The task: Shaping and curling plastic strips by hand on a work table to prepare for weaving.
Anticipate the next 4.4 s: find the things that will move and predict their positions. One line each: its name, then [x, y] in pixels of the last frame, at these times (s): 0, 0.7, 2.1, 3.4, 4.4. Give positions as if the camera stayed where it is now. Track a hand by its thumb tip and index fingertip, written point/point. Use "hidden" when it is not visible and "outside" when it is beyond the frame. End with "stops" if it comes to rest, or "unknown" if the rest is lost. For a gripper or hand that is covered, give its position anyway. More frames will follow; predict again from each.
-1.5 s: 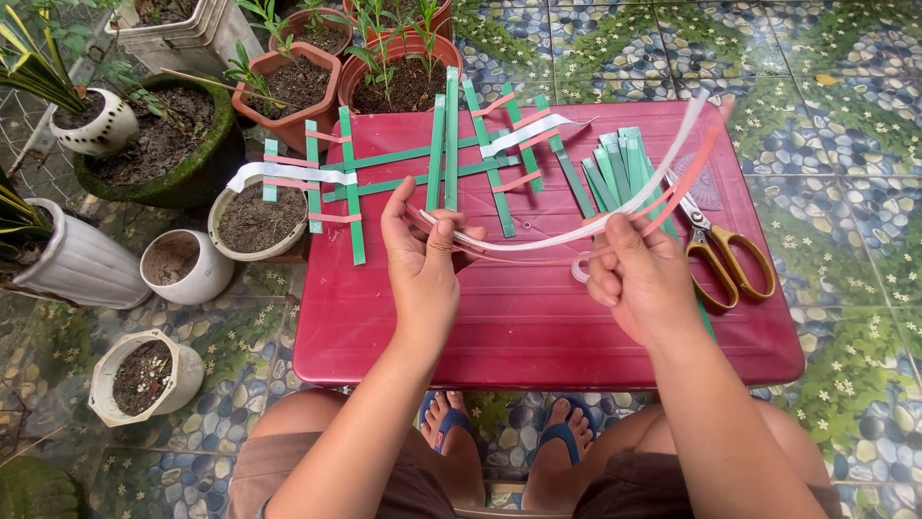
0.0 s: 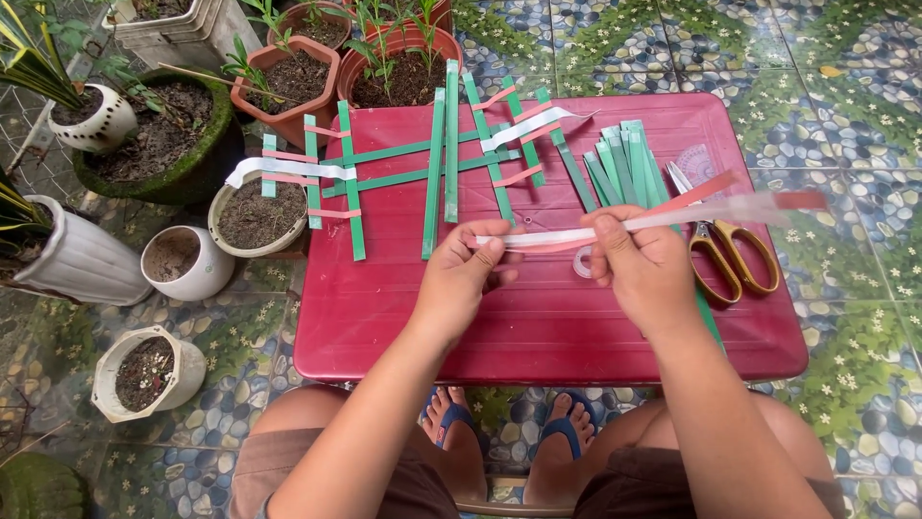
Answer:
bunch of pink and white plastic strips: [641, 223] [648, 239] [657, 211] [666, 193] [606, 208]
left hand: [497, 242]/[502, 225] [520, 265]/[541, 275] [540, 302]/[559, 291] [537, 316]/[563, 282] [537, 325]/[563, 320]
right hand: [599, 217]/[583, 226] [577, 231]/[565, 233] [569, 241]/[554, 243] [580, 235]/[565, 234] [587, 241]/[570, 234]

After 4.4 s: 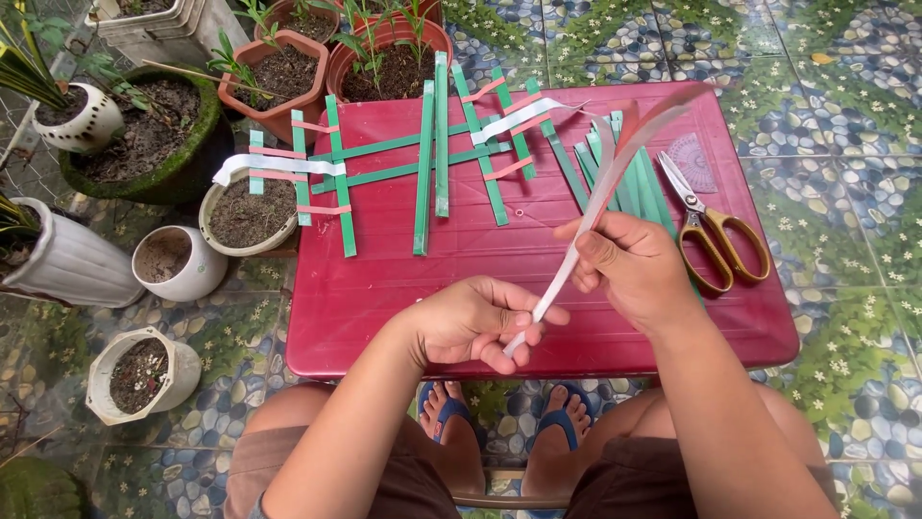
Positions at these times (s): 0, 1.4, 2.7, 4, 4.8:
bunch of pink and white plastic strips: [598, 202] [622, 249] [625, 182] [659, 204] [660, 190]
left hand: [531, 321]/[557, 315] [516, 358]/[536, 362] [512, 277]/[523, 268] [518, 270]/[531, 254] [503, 261]/[516, 245]
right hand: [579, 235]/[562, 228] [644, 200]/[633, 190] [539, 245]/[533, 238] [609, 203]/[583, 190] [678, 181]/[654, 161]

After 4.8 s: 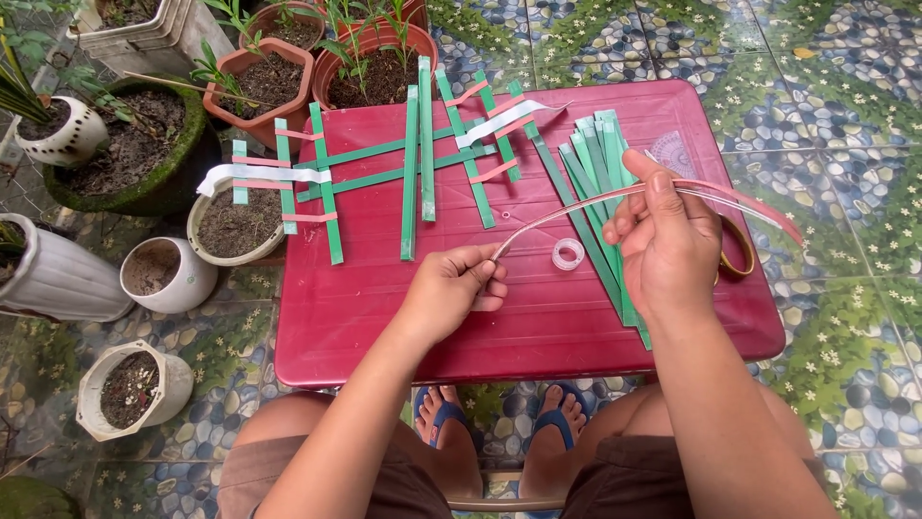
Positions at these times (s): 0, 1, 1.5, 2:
bunch of pink and white plastic strips: [641, 187] [611, 179] [610, 171] [608, 183]
right hand: [657, 178]/[634, 159] [653, 175]/[633, 160] [670, 170]/[671, 157] [622, 188]/[634, 171]

